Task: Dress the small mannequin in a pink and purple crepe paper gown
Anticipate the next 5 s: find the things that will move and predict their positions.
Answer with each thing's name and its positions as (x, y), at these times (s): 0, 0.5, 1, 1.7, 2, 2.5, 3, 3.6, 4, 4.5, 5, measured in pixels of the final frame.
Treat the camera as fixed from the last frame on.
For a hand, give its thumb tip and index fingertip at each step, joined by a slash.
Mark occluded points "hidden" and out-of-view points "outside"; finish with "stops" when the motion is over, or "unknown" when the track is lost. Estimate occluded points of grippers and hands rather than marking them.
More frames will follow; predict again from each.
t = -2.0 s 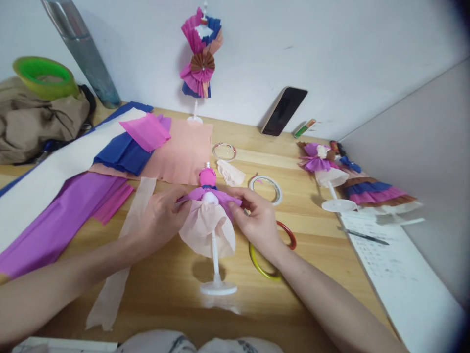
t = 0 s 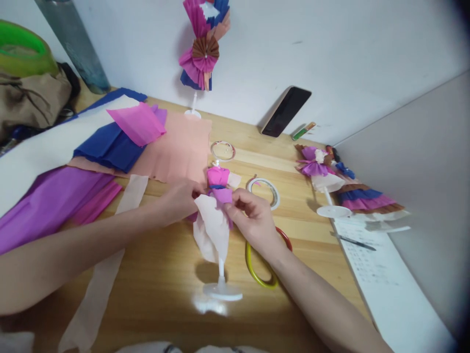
small mannequin in pink, purple and pale crepe paper gown with blue belt: (217, 211) (206, 239) (205, 236) (212, 236) (215, 238) (212, 239) (210, 239) (211, 239) (212, 239) (214, 240) (218, 242)
left hand: (206, 206)/(203, 212) (212, 211)/(201, 220) (211, 202)/(202, 209) (220, 208)/(209, 206) (224, 212)/(221, 209) (224, 214)/(222, 207) (225, 216)/(220, 210) (219, 212)/(219, 213) (228, 224)/(226, 210) stops
right hand: (226, 206)/(232, 216) (226, 214)/(231, 229) (217, 220)/(222, 227) (221, 219)/(234, 227) (227, 227)/(236, 232) (224, 227)/(232, 232) (219, 222)/(229, 228) (225, 226)/(231, 229) (224, 223)/(229, 226) (227, 231)/(229, 234) (226, 224)/(235, 232)

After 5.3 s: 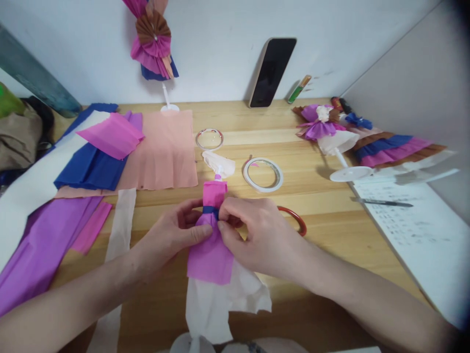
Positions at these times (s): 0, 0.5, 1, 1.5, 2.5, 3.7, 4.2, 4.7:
small mannequin in pink, purple and pale crepe paper gown with blue belt: (211, 247) (212, 248) (212, 250) (209, 241) (201, 243) (198, 247) stops
left hand: (217, 224)/(218, 202) (218, 230)/(216, 203) (219, 229)/(217, 203) (220, 222)/(218, 193) (209, 222)/(214, 208) (211, 227)/(214, 214) (211, 225)/(214, 210) (209, 226)/(210, 214)
right hand: (223, 223)/(229, 231) (228, 223)/(228, 230) (225, 221)/(225, 225) (230, 206)/(220, 220) (223, 223)/(234, 231) (216, 223)/(229, 228) (223, 213)/(220, 220) (222, 209)/(221, 216)

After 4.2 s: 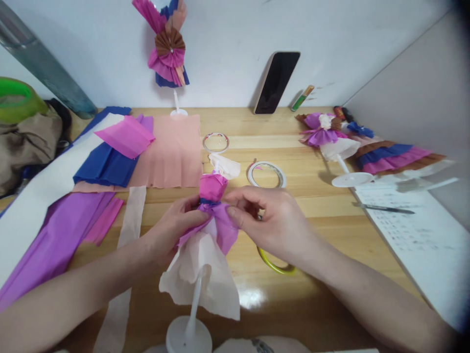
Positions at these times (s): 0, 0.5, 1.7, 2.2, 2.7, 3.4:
small mannequin in pink, purple and pale crepe paper gown with blue belt: (206, 237) (206, 238) (203, 231) (200, 231) (202, 238) (205, 218)
left hand: (220, 218)/(222, 207) (219, 219)/(219, 210) (213, 211)/(210, 207) (212, 203)/(211, 200) (215, 199)/(217, 205) (192, 240)/(201, 209)
right hand: (230, 209)/(227, 215) (230, 205)/(229, 211) (237, 236)/(220, 229) (217, 225)/(207, 230) (220, 225)/(216, 235) (218, 215)/(211, 218)

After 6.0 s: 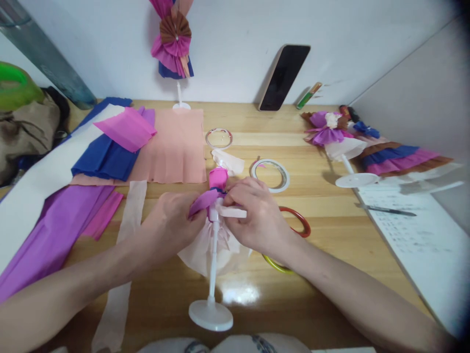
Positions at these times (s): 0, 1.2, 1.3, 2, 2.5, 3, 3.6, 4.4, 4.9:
small mannequin in pink, purple and pale crepe paper gown with blue belt: (214, 221) (216, 221) (215, 221) (209, 224) (209, 222) (208, 217) (207, 207) stops
left hand: (200, 209)/(198, 223) (202, 207)/(202, 216) (202, 206)/(202, 212) (203, 200)/(201, 216) (204, 202)/(202, 216) (209, 207)/(199, 204) (202, 206)/(183, 228) (190, 195)/(176, 209) (190, 197)/(178, 204)
right hand: (232, 209)/(227, 212) (233, 207)/(219, 189) (229, 209)/(218, 189) (216, 209)/(210, 217) (217, 206)/(215, 214) (216, 198)/(212, 205) (212, 241)/(207, 242) (207, 233)/(207, 241) (208, 228)/(206, 242)

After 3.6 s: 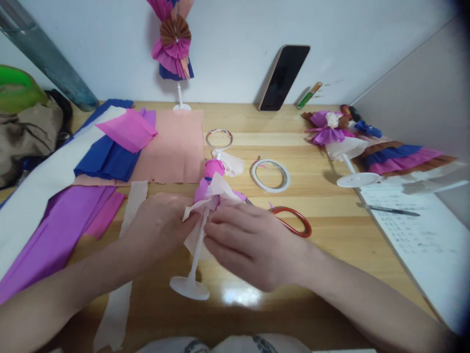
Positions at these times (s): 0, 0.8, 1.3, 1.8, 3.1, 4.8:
left hand: (202, 206)/(183, 228) (190, 195)/(177, 208) (190, 196)/(178, 203) (203, 200)/(195, 196) (190, 217)/(202, 206) (192, 196)/(193, 206)
right hand: (212, 240)/(207, 242) (207, 232)/(208, 240) (208, 228)/(206, 242) (212, 223)/(202, 230) (197, 219)/(189, 222) unknown

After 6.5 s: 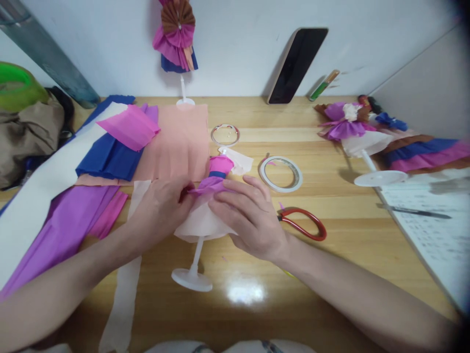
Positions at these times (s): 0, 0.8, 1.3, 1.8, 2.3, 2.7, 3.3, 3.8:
left hand: (192, 193)/(191, 200) (192, 196)/(182, 210) (189, 196)/(182, 209) (189, 196)/(185, 207) (202, 192)/(204, 187) (205, 188)/(208, 189) (214, 189)/(217, 188) (209, 185)/(216, 187)
right hand: (226, 211)/(210, 208) (222, 206)/(210, 206) (224, 204)/(219, 211) (232, 203)/(223, 206) (232, 202)/(224, 196) (233, 195)/(233, 201) (230, 206)/(228, 211) (239, 193)/(236, 196)

